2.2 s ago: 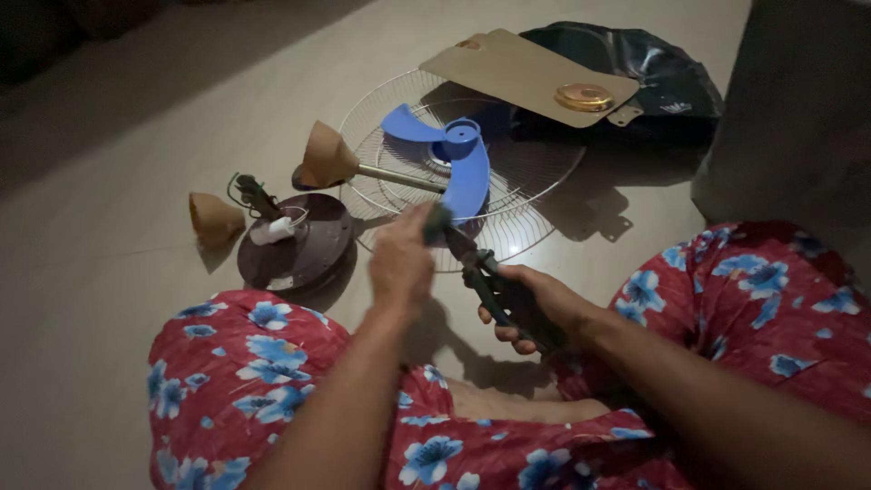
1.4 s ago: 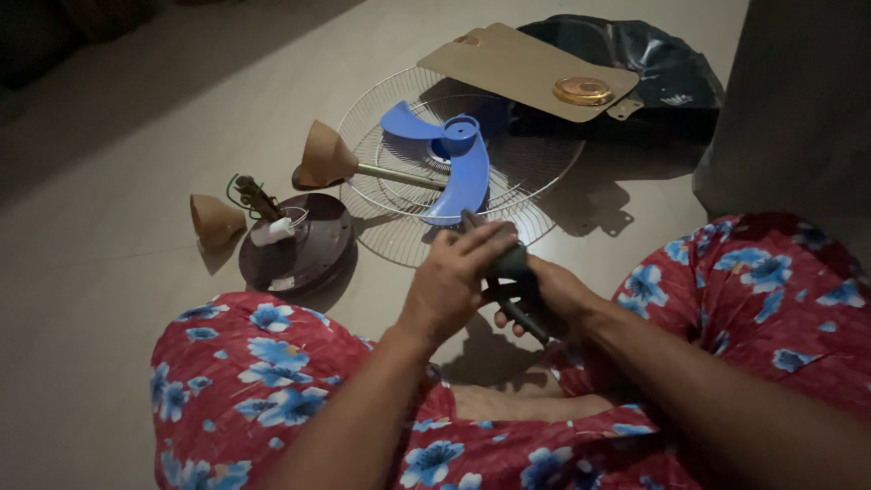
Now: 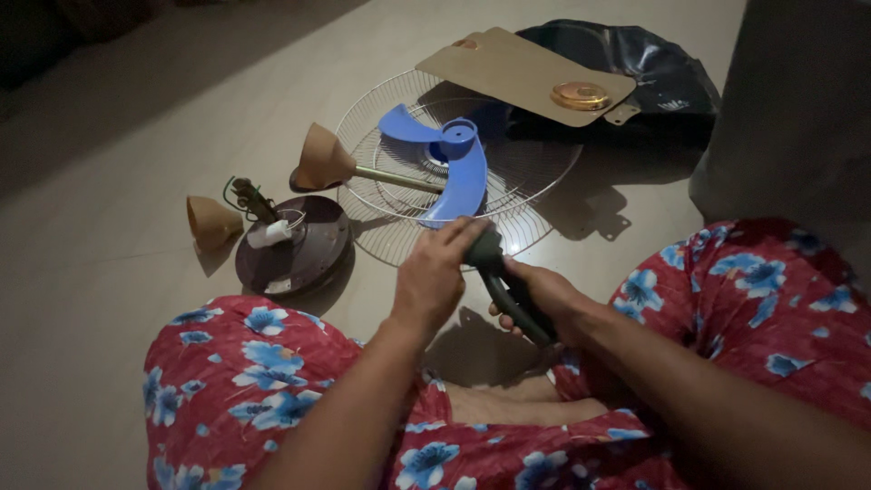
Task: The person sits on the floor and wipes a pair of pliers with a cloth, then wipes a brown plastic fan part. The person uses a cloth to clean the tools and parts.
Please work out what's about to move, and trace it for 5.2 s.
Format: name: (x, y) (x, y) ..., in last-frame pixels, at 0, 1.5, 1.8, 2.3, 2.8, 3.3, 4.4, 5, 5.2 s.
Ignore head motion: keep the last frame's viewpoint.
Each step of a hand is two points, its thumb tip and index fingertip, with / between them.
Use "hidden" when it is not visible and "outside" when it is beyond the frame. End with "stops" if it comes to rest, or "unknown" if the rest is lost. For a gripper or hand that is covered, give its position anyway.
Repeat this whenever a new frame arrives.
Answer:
pliers with dark green handles: (505, 286) (493, 279) (505, 286) (501, 268) (495, 271) (498, 269) (493, 280) (508, 275) (508, 269)
dark plaid cloth: (483, 246) (422, 244) (484, 279) (433, 251) (448, 230) (458, 229) (447, 222) (479, 254) (436, 255)
left hand: (450, 262)/(482, 226) (409, 255)/(419, 229) (470, 273)/(495, 262) (422, 261)/(432, 238) (442, 258)/(440, 212) (449, 254)/(459, 212) (450, 231)/(451, 205) (453, 266)/(468, 223) (424, 268)/(431, 231)
right hand: (510, 255)/(490, 289) (518, 311)/(506, 259) (523, 299)/(501, 260) (531, 290)/(516, 252) (527, 296)/(505, 255) (524, 294)/(510, 251) (489, 287)/(490, 300) (499, 274)/(489, 284) (488, 282)/(492, 291)

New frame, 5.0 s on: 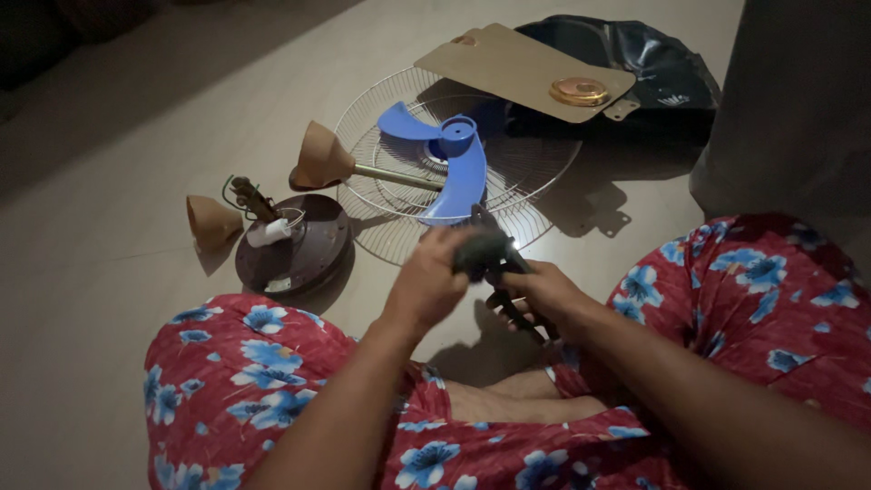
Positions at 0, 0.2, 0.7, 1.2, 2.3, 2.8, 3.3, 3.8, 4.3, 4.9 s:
pliers with dark green handles: (508, 275) (508, 268) (494, 279) (494, 272) (505, 267) (520, 254) (491, 215) (492, 206) (504, 224) (494, 220)
dark plaid cloth: (479, 253) (436, 255) (423, 229) (426, 222) (415, 232) (489, 299) (523, 268) (479, 241) (480, 276) (527, 250)
left hand: (453, 265)/(467, 222) (424, 267)/(431, 231) (410, 247)/(424, 207) (410, 243)/(418, 202) (406, 247)/(401, 217) (491, 300)/(485, 304) (510, 277)/(483, 225) (477, 262)/(471, 235) (483, 274)/(481, 257) (489, 248)/(489, 236)
right hand: (499, 274)/(489, 283) (488, 281)/(492, 290) (481, 307)/(490, 307) (500, 304)/(495, 269) (521, 295)/(524, 255) (512, 275)/(510, 240) (498, 255)/(509, 242) (503, 255)/(460, 247) (501, 269)/(464, 258) (522, 240)/(519, 242)

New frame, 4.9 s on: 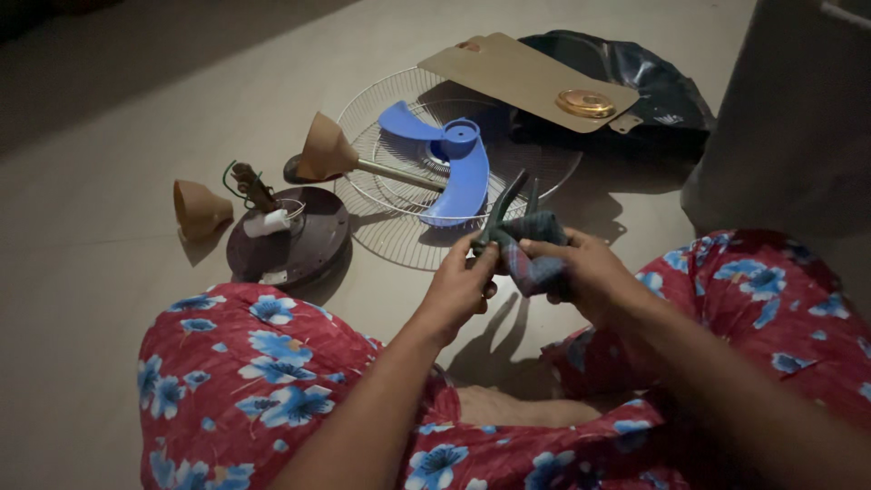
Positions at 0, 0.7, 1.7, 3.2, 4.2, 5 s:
pliers with dark green handles: (501, 222) (508, 244) (508, 248) (502, 234) (487, 240) (512, 267)
dark plaid cloth: (533, 253) (542, 254) (561, 230) (488, 270) (505, 279) (573, 224)
left hand: (496, 250)/(494, 238) (497, 269)/(499, 234) (499, 266)/(495, 243) (478, 253)/(491, 253) (464, 243)/(485, 275) (485, 260)/(504, 295)
right hand: (530, 243)/(525, 245) (535, 237)/(535, 256) (568, 234)/(544, 211) (510, 276)/(492, 266) (524, 295)/(493, 261) (586, 231)/(575, 204)

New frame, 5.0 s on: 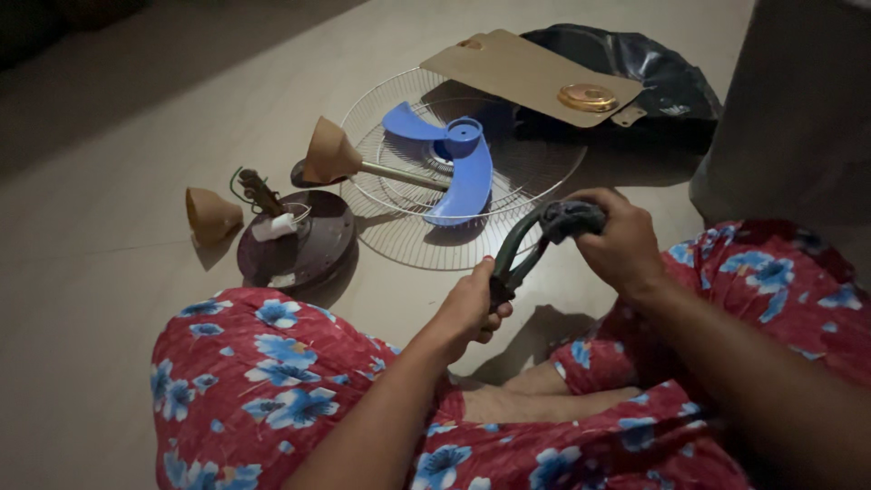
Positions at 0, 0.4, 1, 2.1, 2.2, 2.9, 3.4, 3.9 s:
pliers with dark green handles: (512, 264) (517, 253) (527, 268) (496, 279) (494, 279) (490, 270) stops
dark plaid cloth: (572, 219) (546, 259) (559, 271) (537, 271) (526, 276) (535, 251) (544, 255) (532, 263)
left hand: (484, 258)/(505, 292) (497, 266)/(500, 288) (518, 288)/(509, 271) (504, 306)/(482, 271) (503, 309)/(483, 271) (502, 289)/(481, 256) (503, 293)/(477, 259) (498, 286)/(481, 259)
right hand: (585, 225)/(573, 199) (530, 258)/(528, 276) (551, 282)/(550, 284) (554, 273)/(533, 256) (548, 273)/(530, 257) (544, 256)/(541, 232) (554, 263)/(541, 242) (546, 265)/(523, 240)

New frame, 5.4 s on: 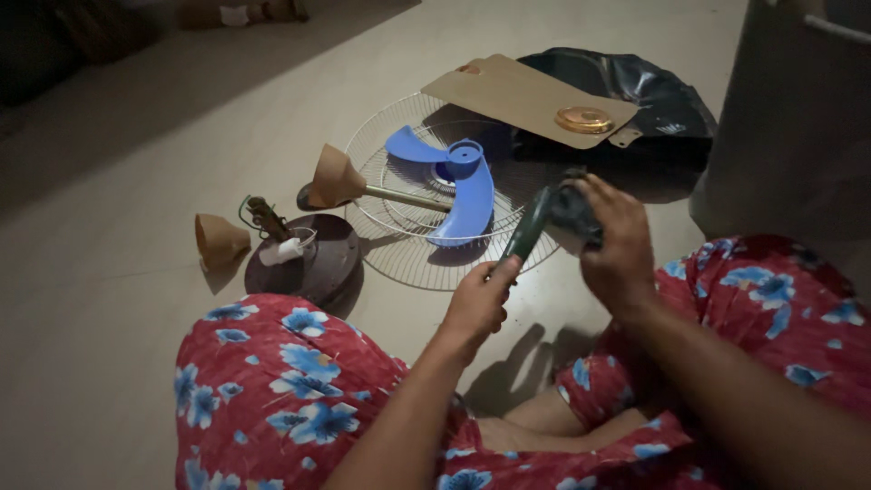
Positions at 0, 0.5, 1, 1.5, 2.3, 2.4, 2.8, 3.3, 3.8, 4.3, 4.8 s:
pliers with dark green handles: (517, 249) (521, 271) (523, 271) (518, 269) (485, 260) (488, 261) (511, 276) (511, 276) (514, 279) (467, 265) (464, 232)
dark plaid cloth: (573, 211) (550, 227) (577, 211) (558, 254) (534, 262) (535, 268) (567, 228) (586, 222) (562, 225) (521, 290) (531, 295)
left hand: (512, 261)/(512, 286) (513, 267)/(527, 292) (505, 266)/(529, 284) (503, 266)/(525, 292) (471, 252)/(501, 275) (471, 254)/(498, 276) (491, 260)/(519, 275) (483, 258)/(527, 292) (488, 262)/(524, 284) (450, 247)/(484, 254) (485, 242)/(488, 231)
right hand: (588, 239)/(575, 184) (564, 242)/(544, 199) (592, 225)/(590, 189) (544, 260)/(548, 269) (537, 275)/(527, 264) (528, 277)/(522, 270) (556, 231)/(550, 233) (575, 226)/(578, 219) (568, 240)/(554, 197) (538, 292)/(516, 266) (539, 270)/(516, 286)

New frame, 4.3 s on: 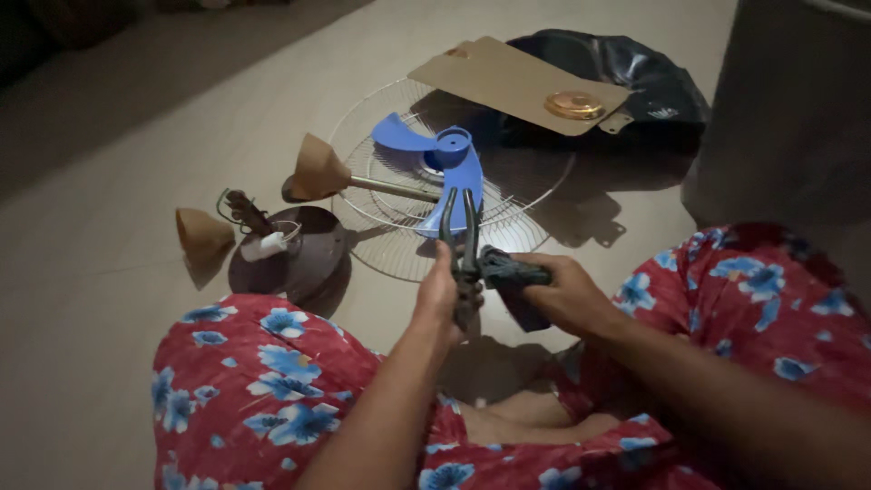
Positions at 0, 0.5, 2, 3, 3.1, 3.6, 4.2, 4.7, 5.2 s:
pliers with dark green handles: (460, 257) (455, 224) (503, 259) (507, 267) (505, 268) (492, 255) (499, 259) (492, 249) (494, 254)
dark plaid cloth: (514, 282) (524, 287) (563, 224) (585, 199) (572, 209) (575, 211) (551, 247) (538, 282) (539, 281)
left hand: (442, 240)/(477, 245) (476, 234)/(479, 223) (513, 274)/(521, 279) (528, 298)/(502, 304) (528, 299)/(503, 300) (513, 279)/(492, 289) (505, 262)/(515, 280) (499, 249)/(511, 268) (495, 247)/(489, 284)
right hand: (531, 284)/(509, 257) (531, 261)/(509, 278) (576, 240)/(547, 200) (567, 217)/(573, 182) (566, 215)/(576, 186) (567, 212)/(569, 208) (547, 235)/(541, 235) (536, 264)/(520, 264) (535, 266)/(518, 275)

